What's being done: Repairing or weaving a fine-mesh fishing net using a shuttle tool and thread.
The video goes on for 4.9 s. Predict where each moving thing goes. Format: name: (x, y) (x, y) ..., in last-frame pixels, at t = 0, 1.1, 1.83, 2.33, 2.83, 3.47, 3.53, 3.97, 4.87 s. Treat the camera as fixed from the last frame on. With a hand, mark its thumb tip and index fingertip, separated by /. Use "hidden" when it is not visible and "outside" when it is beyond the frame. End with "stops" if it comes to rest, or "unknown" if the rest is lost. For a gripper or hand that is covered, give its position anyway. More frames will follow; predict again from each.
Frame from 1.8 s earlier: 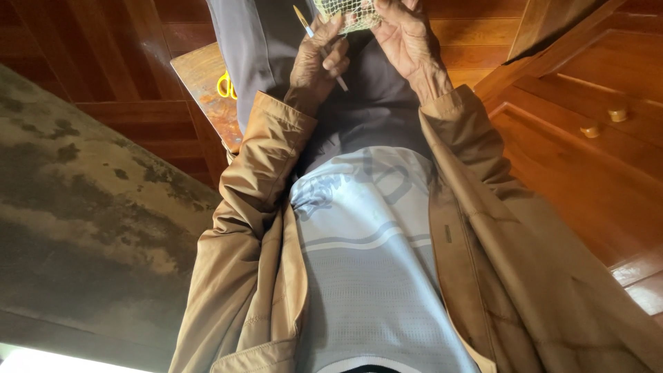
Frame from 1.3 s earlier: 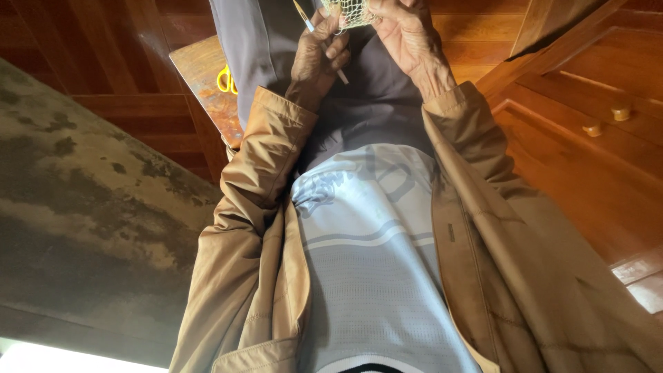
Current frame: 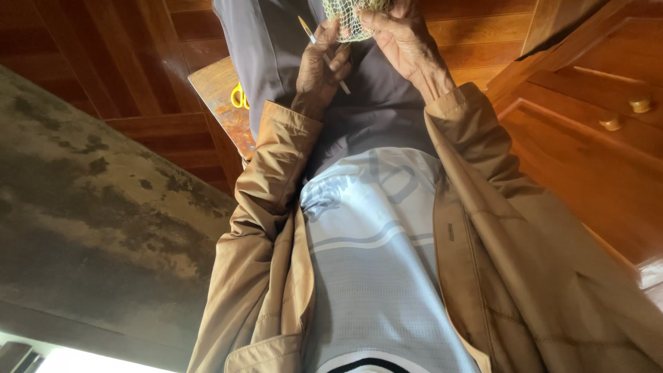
fine-mesh fishing net: (352, 18) (358, 18) (360, 19) (357, 19) (360, 20) (361, 20) (362, 21) (366, 22) (369, 23)
netting shuttle with thread: (324, 55) (323, 42) (311, 37) (392, 88) (346, 75) (353, 38) (353, 39) (351, 34) (354, 27)
left hand: (333, 25)/(334, 26) (349, 25)/(347, 32) (330, 6)/(336, 29) (391, 85)/(409, 54) (353, 58)/(368, 43) (352, 42)/(361, 31) (355, 44)/(361, 26) (353, 40)/(356, 27) (358, 34)/(360, 20)
right hand: (361, 16)/(382, 16) (359, 18)/(362, 11) (359, 11)/outside (363, 18)/outside (381, 5)/outside (389, 2)/outside (388, 5)/outside (392, 1)/outside outside

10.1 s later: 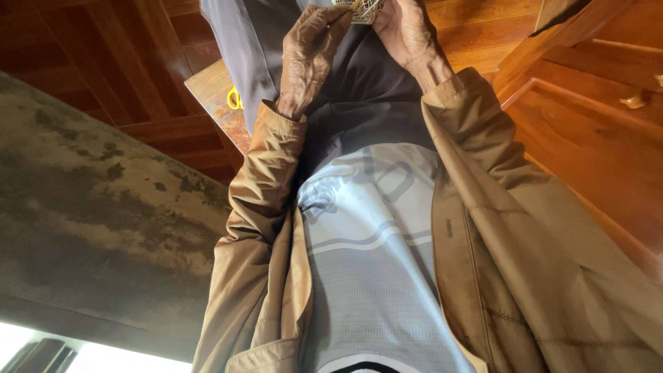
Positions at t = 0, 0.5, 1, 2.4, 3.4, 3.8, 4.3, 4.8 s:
fine-mesh fishing net: hidden (362, 10) outside outside (352, 10) (352, 11) (350, 12) (355, 10)
netting shuttle with thread: (349, 12) hidden hidden hidden (256, 42) (239, 25) hidden hidden
left hand: (349, 20)/(352, 9) (344, 4)/(333, 6) outside outside outside outside outside outside/(110, 10)

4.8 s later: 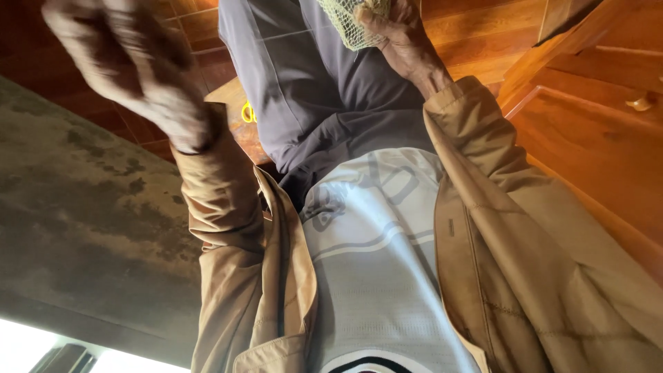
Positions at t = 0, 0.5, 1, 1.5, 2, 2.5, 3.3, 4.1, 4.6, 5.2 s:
fine-mesh fishing net: (352, 21) (348, 2) outside (346, 7) outside outside outside outside stops
netting shuttle with thread: hidden hidden (265, 101) (259, 95) (257, 94) (255, 96) (268, 131) (470, 66) (475, 63) (480, 60)
left hand: (132, 7)/(139, 17) (228, 55)/(239, 61) (253, 65)/(260, 67) (246, 63)/(254, 67) (244, 63)/(252, 69) (242, 66)/(251, 74) (242, 89)/(258, 81) (443, 107)/(484, 60) (525, 62)/(551, 93) (475, 72)/(490, 53)
right hand: (358, 20)/(359, 3) (366, 5)/outside outside (356, 10)/outside (356, 3)/outside (355, 12)/outside (369, 4)/outside outside outside outside

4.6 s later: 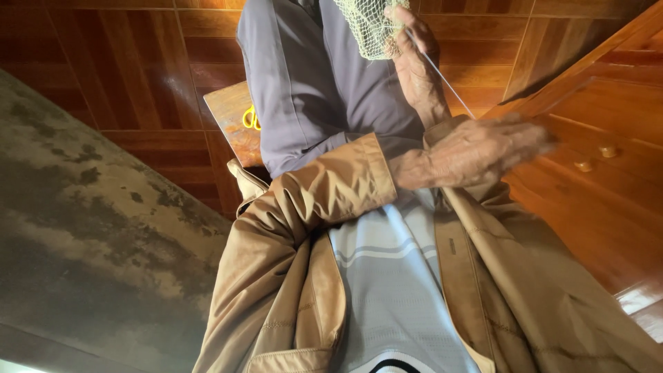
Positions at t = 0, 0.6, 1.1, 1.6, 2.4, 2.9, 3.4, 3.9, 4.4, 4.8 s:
fine-mesh fishing net: (373, 26) (377, 30) (383, 32) (381, 36) stops
netting shuttle with thread: (483, 113) (481, 111) (417, 101) stops
yellow-handled scissors: (251, 118) (251, 118) (251, 118) (251, 118) (254, 113) (256, 114) (260, 123) (257, 126) (267, 94) (380, 86)
left hand: (518, 119)/(542, 149) (475, 120)/(491, 107) (266, 113)/(264, 105) (254, 129)/(247, 120) (258, 121)/(252, 111) (257, 122)/(251, 107) (262, 135)/(259, 120) (259, 135)/(257, 123) (280, 106)/(271, 88) (338, 103)/(376, 77)
right hand: (397, 36)/(400, 11) (412, 30)/(405, 26) (418, 24)/(409, 28) (418, 30)/(411, 25) (422, 30)/(417, 16) (422, 32)/(418, 28) (424, 34)/(422, 27) (425, 31)/(420, 29) (418, 36)/(414, 33) (419, 37)/(417, 36)

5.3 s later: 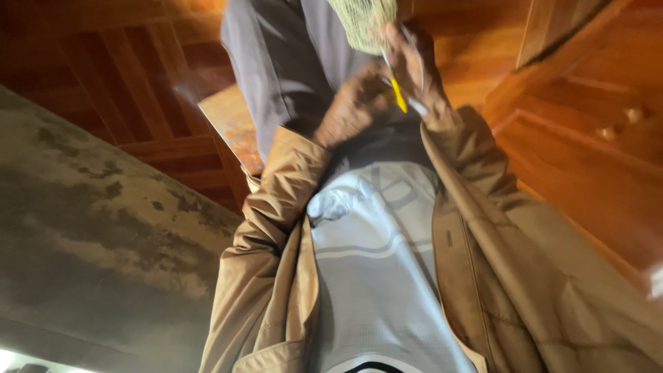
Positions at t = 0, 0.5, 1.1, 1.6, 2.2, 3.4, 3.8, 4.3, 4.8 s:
fine-mesh fishing net: (365, 23) outside outside (364, 15) (366, 22) (370, 28) (368, 26) (368, 23) (368, 20)
netting shuttle with thread: (415, 105) (409, 109) (410, 118) (401, 97) stops
yellow-handled scissors: (396, 88) (389, 98) (383, 106) (376, 87) (372, 68) (373, 65) stops
left hand: (396, 98)/(395, 79) (397, 112)/(400, 84) (382, 121)/(392, 91) (343, 108)/(380, 79) (340, 85)/(378, 63) (376, 73)/(381, 57) (376, 72)/(382, 56) (371, 70)/(379, 53) (369, 72)/(376, 52)
right hand: (390, 26)/(393, 30) (390, 26)/(382, 29) (393, 6)/(388, 14) (404, 21)/(401, 25) (406, 24)/(402, 31) (405, 27)/(402, 33) (404, 28)/(400, 34) (402, 27)/(399, 34) (400, 28)/(388, 39)

